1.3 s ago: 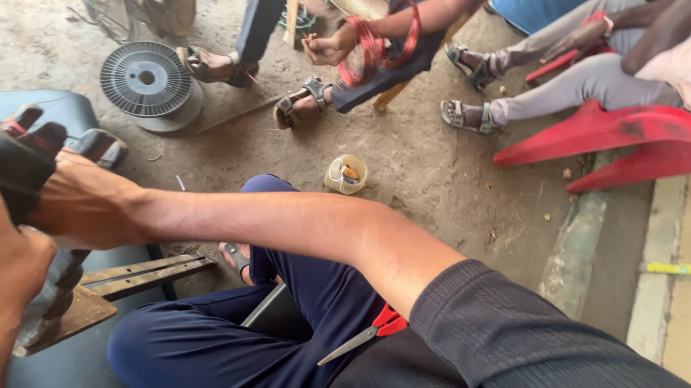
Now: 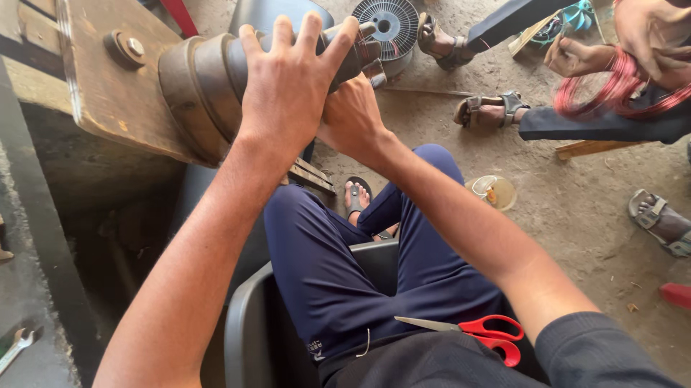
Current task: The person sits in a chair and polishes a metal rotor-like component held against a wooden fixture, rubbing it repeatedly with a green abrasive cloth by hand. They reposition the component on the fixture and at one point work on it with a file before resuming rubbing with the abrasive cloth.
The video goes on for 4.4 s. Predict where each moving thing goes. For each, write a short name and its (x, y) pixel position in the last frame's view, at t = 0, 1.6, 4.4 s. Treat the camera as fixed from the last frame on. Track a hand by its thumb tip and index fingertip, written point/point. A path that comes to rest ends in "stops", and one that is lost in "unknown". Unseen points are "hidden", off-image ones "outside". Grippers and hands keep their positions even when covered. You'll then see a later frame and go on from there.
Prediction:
small green-handled file tool: hidden (454, 116) (494, 146)
right hand: (301, 105)/(305, 82) (448, 85)/(442, 77) (474, 136)/(471, 118)

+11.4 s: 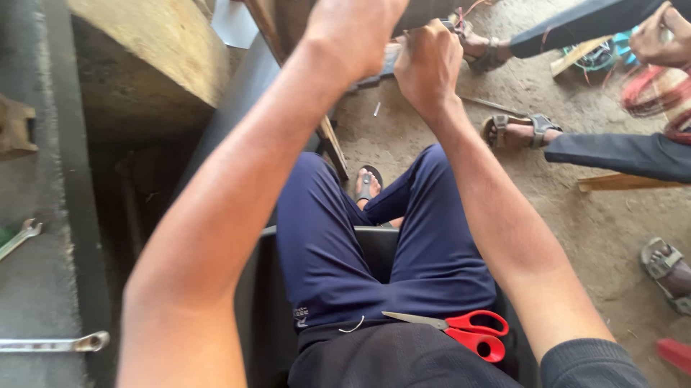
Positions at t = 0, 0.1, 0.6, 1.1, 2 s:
stepped metal rotor-like component: (373, 22) (373, 23) (362, 27) (341, 28) (297, 35)
left hand: (382, 42)/(383, 14) (386, 43)/(385, 16) (377, 43)/(371, 20) (357, 39)/(351, 22) (290, 39)/(289, 7)
right hand: (408, 35)/(409, 36) (401, 31)/(404, 30) (393, 32)/(397, 32) (376, 32)/(383, 31) (356, 89)/(368, 93)

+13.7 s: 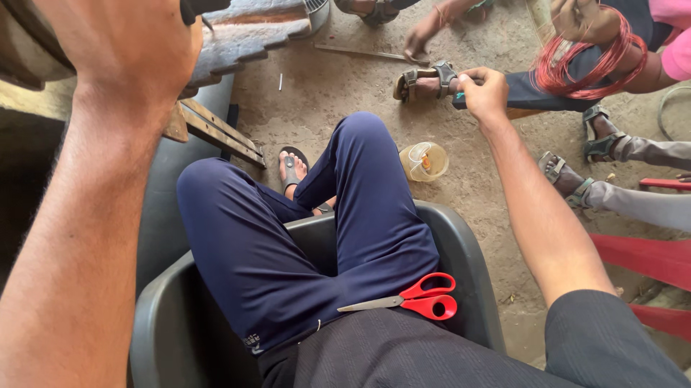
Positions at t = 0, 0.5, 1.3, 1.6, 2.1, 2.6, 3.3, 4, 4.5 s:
small green-handled file tool: (461, 98) (465, 8) outside outside hidden hidden outside (391, 39) outside
right hand: (461, 72)/(459, 71) (453, 4)/outside outside outside outside outside outside (363, 64)/(355, 59) outside

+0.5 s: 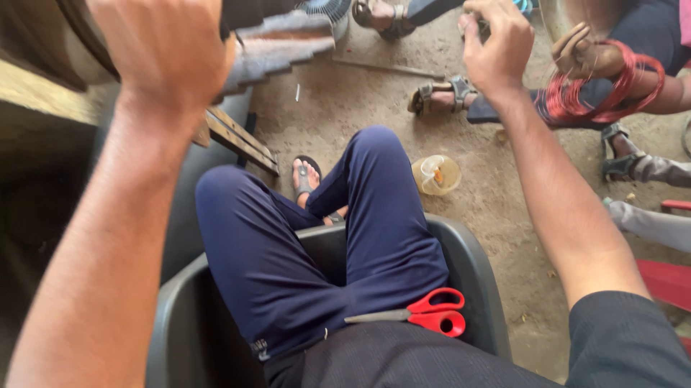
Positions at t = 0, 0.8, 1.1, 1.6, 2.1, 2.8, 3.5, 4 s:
stepped metal rotor-like component: hidden (210, 15) (218, 13) (215, 3) (209, 4) (233, 18) (231, 16) (229, 14)
small green-handled file tool: (482, 30) (470, 11) (465, 3) hidden hidden outside (408, 61) (380, 13)
right hand: (470, 26)/(469, 13) outside outside outside outside (429, 3)/outside (380, 84)/(372, 78) (343, 13)/(356, 0)

